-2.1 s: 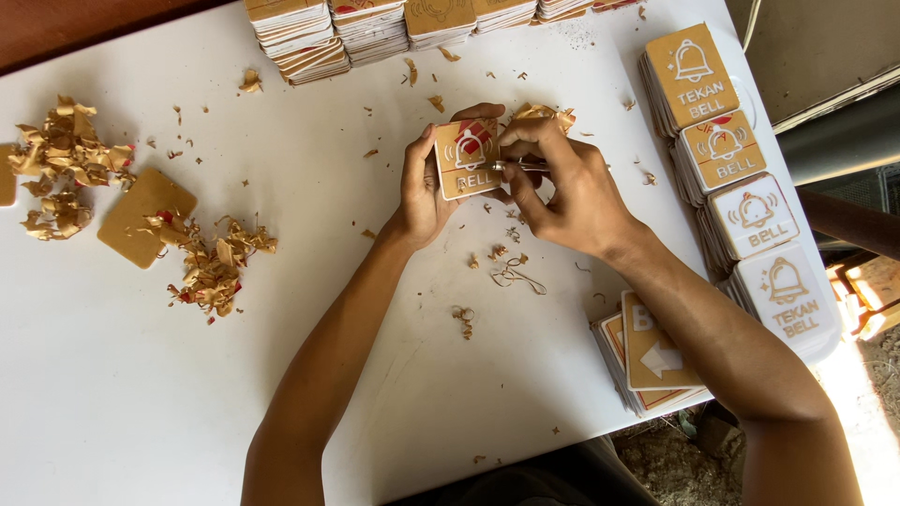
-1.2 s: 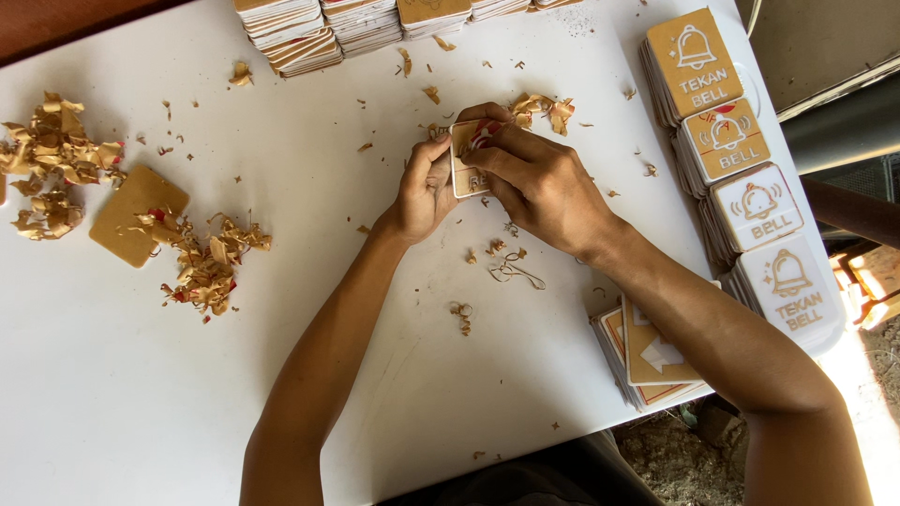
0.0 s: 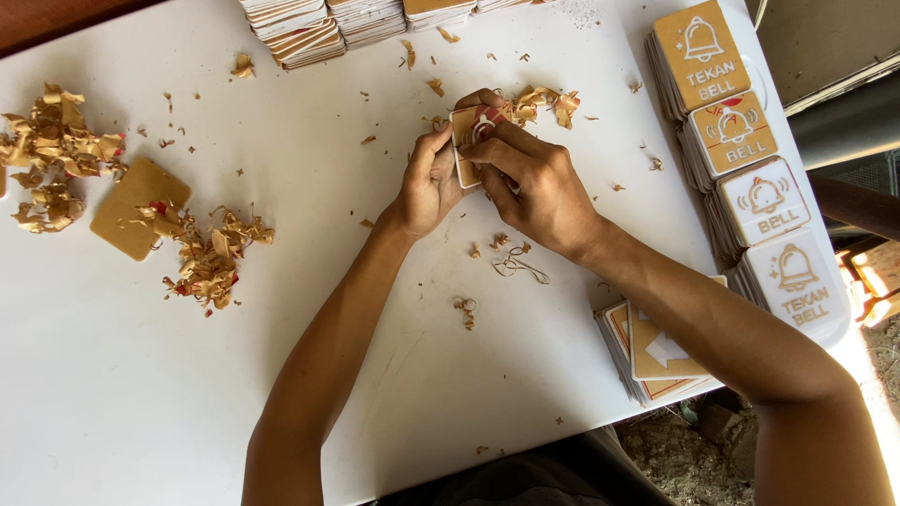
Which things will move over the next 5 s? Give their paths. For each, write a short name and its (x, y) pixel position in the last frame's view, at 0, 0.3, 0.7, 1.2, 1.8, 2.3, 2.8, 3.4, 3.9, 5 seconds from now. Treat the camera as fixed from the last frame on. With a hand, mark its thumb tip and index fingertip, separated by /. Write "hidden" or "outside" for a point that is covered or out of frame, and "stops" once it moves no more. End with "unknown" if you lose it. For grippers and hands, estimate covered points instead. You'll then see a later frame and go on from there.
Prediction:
small metal picking tool: hidden hidden (503, 155) (499, 155) (564, 96) (519, 138) (524, 146) (521, 150) (515, 148) hidden
left hand: (443, 116)/(496, 107) (445, 114)/(497, 113) (450, 113)/(502, 105) (474, 135)/(505, 105) (435, 114)/(502, 91) (452, 112)/(502, 89) (453, 123)/(496, 105) (453, 114)/(510, 94) (456, 116)/(505, 97) (453, 119)/(501, 92)
right hand: (474, 159)/(461, 158) (478, 151)/(465, 143) (469, 166)/(475, 137) (489, 160)/(483, 142) (539, 116)/(538, 77) (500, 135)/(487, 117) (506, 128)/(485, 122) (501, 131)/(483, 124) (491, 134)/(479, 114) (544, 108)/(516, 84)

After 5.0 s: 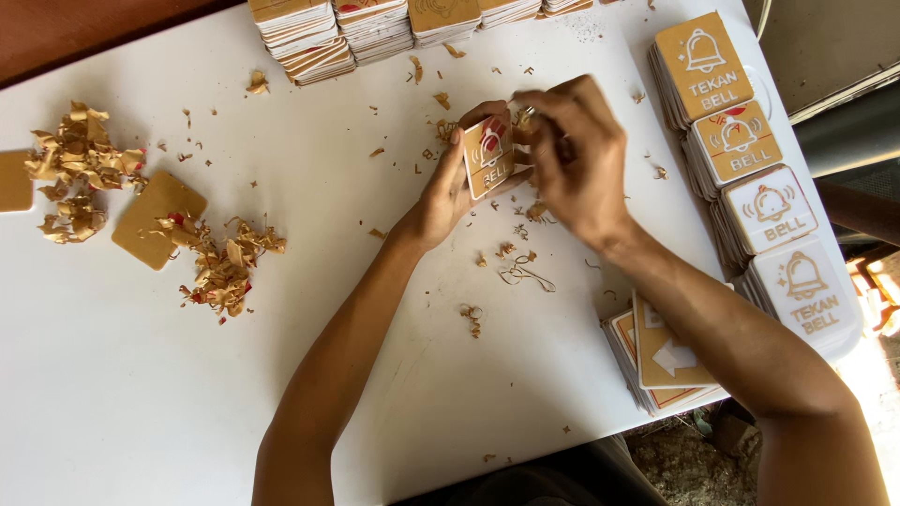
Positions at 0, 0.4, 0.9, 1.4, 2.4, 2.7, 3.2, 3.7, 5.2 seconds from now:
square tan BELL sign with red mark: (488, 155) (485, 151) (482, 147) (481, 147) (483, 157) (483, 162) (482, 157) (479, 148) (466, 138)
small metal picking tool: hidden hidden hidden hidden (520, 156) (517, 157) (530, 147) (544, 136) (541, 139)
left hand: (458, 132)/(505, 106) (450, 120)/(496, 106) (449, 127)/(491, 100) (449, 130)/(489, 101) (456, 134)/(497, 100) (458, 135)/(496, 99) (455, 135)/(500, 107) (443, 125)/(489, 100) (425, 128)/(467, 97)
right hand: (546, 120)/(519, 98) (539, 136)/(504, 99) (524, 130)/(506, 82) (521, 135)/(512, 76) (496, 146)/(484, 131) (498, 146)/(486, 130) (503, 137)/(486, 123) (526, 127)/(507, 109) (524, 135)/(510, 88)

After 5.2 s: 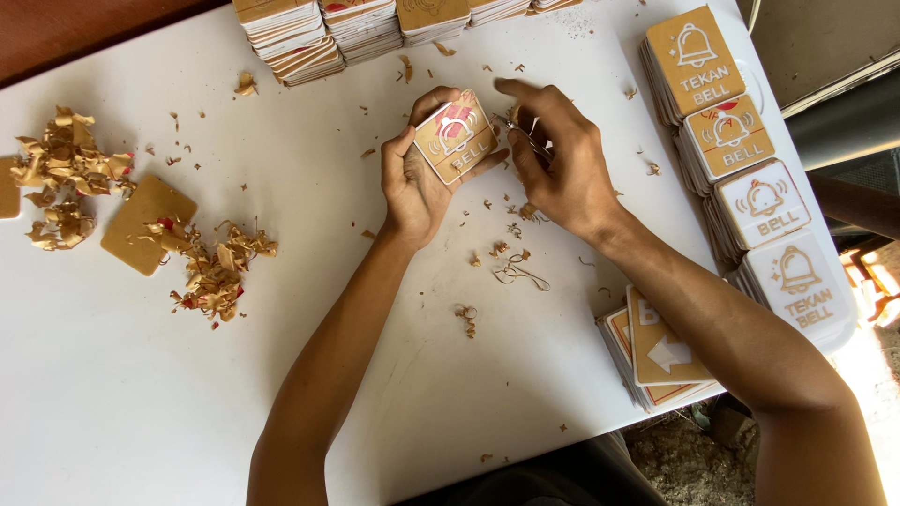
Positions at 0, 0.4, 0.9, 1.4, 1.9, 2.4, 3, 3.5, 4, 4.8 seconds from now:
square tan BELL sign with red mark: (456, 138) (455, 138) (456, 138) (460, 146) (459, 144) (464, 148) (464, 149) (467, 151) (475, 155) (477, 159)
small metal picking tool: (532, 138) (545, 145) (544, 148) (511, 137) (520, 140) (526, 141) (520, 143) (509, 138) stops
left hand: (414, 128)/(456, 96) (414, 128)/(452, 97) (416, 128)/(455, 98) (466, 136)/(472, 109) (432, 119)/(464, 106) (432, 121)/(472, 95) (434, 133)/(476, 95) (448, 142)/(498, 103) (463, 151)/(498, 96) (465, 159)/(494, 103)
right hand: (515, 134)/(500, 87) (530, 136)/(498, 125) (520, 131)/(497, 136) (508, 142)/(507, 92) (507, 138)/(495, 125) (506, 140)/(494, 130) (500, 140)/(494, 138) (492, 139)/(490, 135) (492, 142)/(497, 145) (491, 140)/(491, 136)

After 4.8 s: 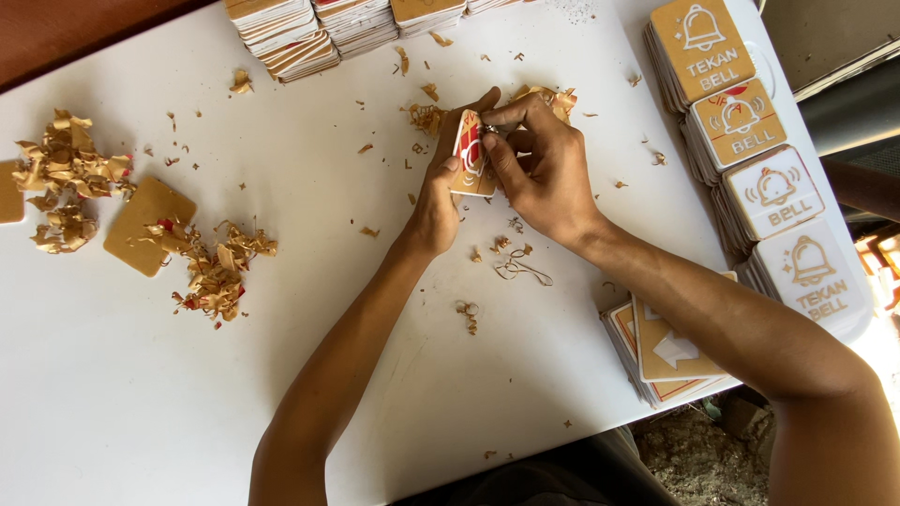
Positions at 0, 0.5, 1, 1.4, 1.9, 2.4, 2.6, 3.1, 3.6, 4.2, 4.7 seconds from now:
square tan BELL sign with red mark: (474, 153) (481, 159) (497, 177) (494, 181) (476, 167) (477, 169) (476, 171) (487, 185) (477, 174) stops
small metal picking tool: (503, 131) (540, 127) (517, 137) (518, 158) (560, 102) (526, 145) (524, 147) (524, 149) (524, 150) hidden hidden
left hand: (461, 155)/(491, 95) (459, 163)/(485, 116) (481, 174)/(518, 149) (487, 176)/(524, 153) (451, 153)/(503, 141) (449, 157)/(485, 131) (451, 158)/(488, 143) (468, 176)/(492, 175) (453, 161)/(492, 132) (457, 161)/(498, 127) (455, 175)/(461, 173)
right hand: (487, 134)/(487, 129) (492, 128)/(501, 116) (513, 146)/(513, 129) (503, 149)/(502, 144) (544, 128)/(527, 79) (501, 136)/(489, 131) (497, 138)/(488, 134) (495, 141)/(486, 138) (503, 138)/(492, 140) (496, 136)/(492, 139) (499, 144)/(493, 148)

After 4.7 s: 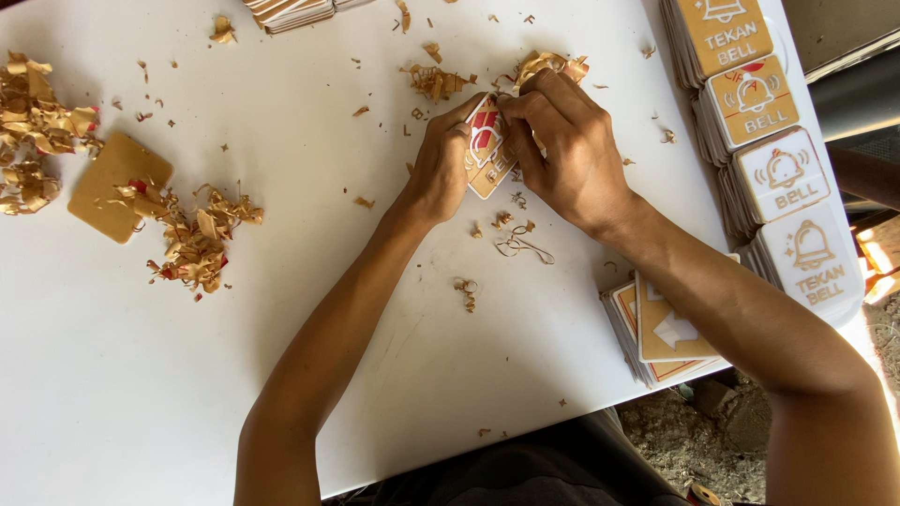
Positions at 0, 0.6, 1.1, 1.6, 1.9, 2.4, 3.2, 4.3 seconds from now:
small metal picking tool: hidden hidden hidden hidden (531, 113) (546, 99) (539, 118) (531, 123)
left hand: (461, 143)/(468, 141) (464, 143)/(471, 145) (460, 128)/(495, 122) (464, 139)/(480, 143) (472, 146)/(502, 145) (468, 130)/(521, 123) (446, 119)/(475, 110) (464, 121)/(501, 84)
right hand: (512, 109)/(506, 114) (512, 113)/(501, 116) (500, 108)/(492, 111) (508, 113)/(494, 112) (518, 107)/(505, 94) (523, 116)/(510, 82) (512, 101)/(498, 96) (509, 104)/(489, 94)

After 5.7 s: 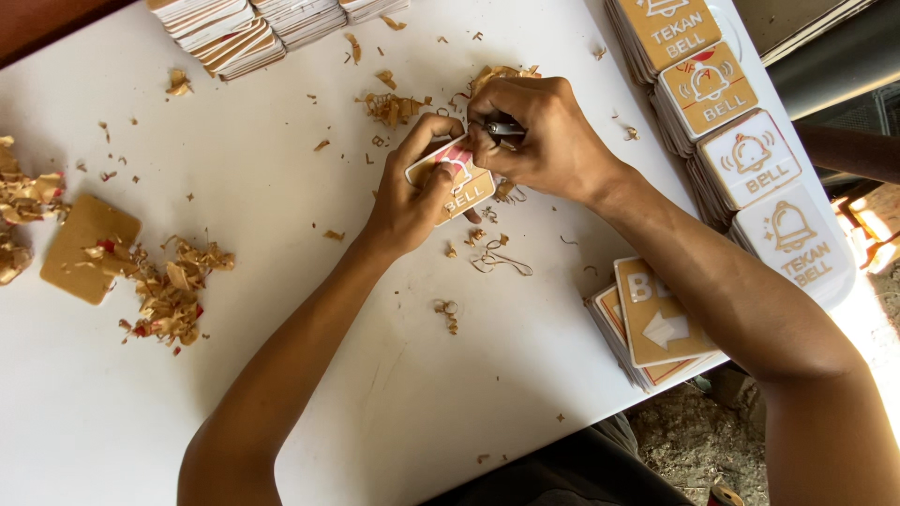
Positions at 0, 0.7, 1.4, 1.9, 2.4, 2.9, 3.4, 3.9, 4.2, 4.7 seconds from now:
square tan BELL sign with red mark: (453, 180) (451, 184) (444, 166) (448, 163) (462, 124) (487, 84) (499, 92) (446, 141) (434, 146) (491, 203)
small metal picking tool: (505, 129) (508, 139) (514, 109) (510, 110) (525, 85) (566, 55) (591, 65) (516, 106) hidden hidden
left hand: (446, 173)/(466, 143) (451, 172)/(466, 156) (441, 158)/(455, 130) (446, 148)/(461, 129) (471, 178)/(456, 105) (410, 123)/(471, 138) (430, 153)/(445, 139) (419, 143)/(446, 152) (407, 141)/(443, 121) (485, 234)/(492, 155)
right hand: (476, 127)/(476, 129) (489, 150)/(490, 150) (472, 98)/(483, 120) (467, 101)/(477, 122) (480, 80)/(495, 89) (529, 38)/(532, 48) (559, 43)/(553, 51) (480, 92)/(474, 92) (449, 120)/(432, 101) (496, 219)/(476, 157)

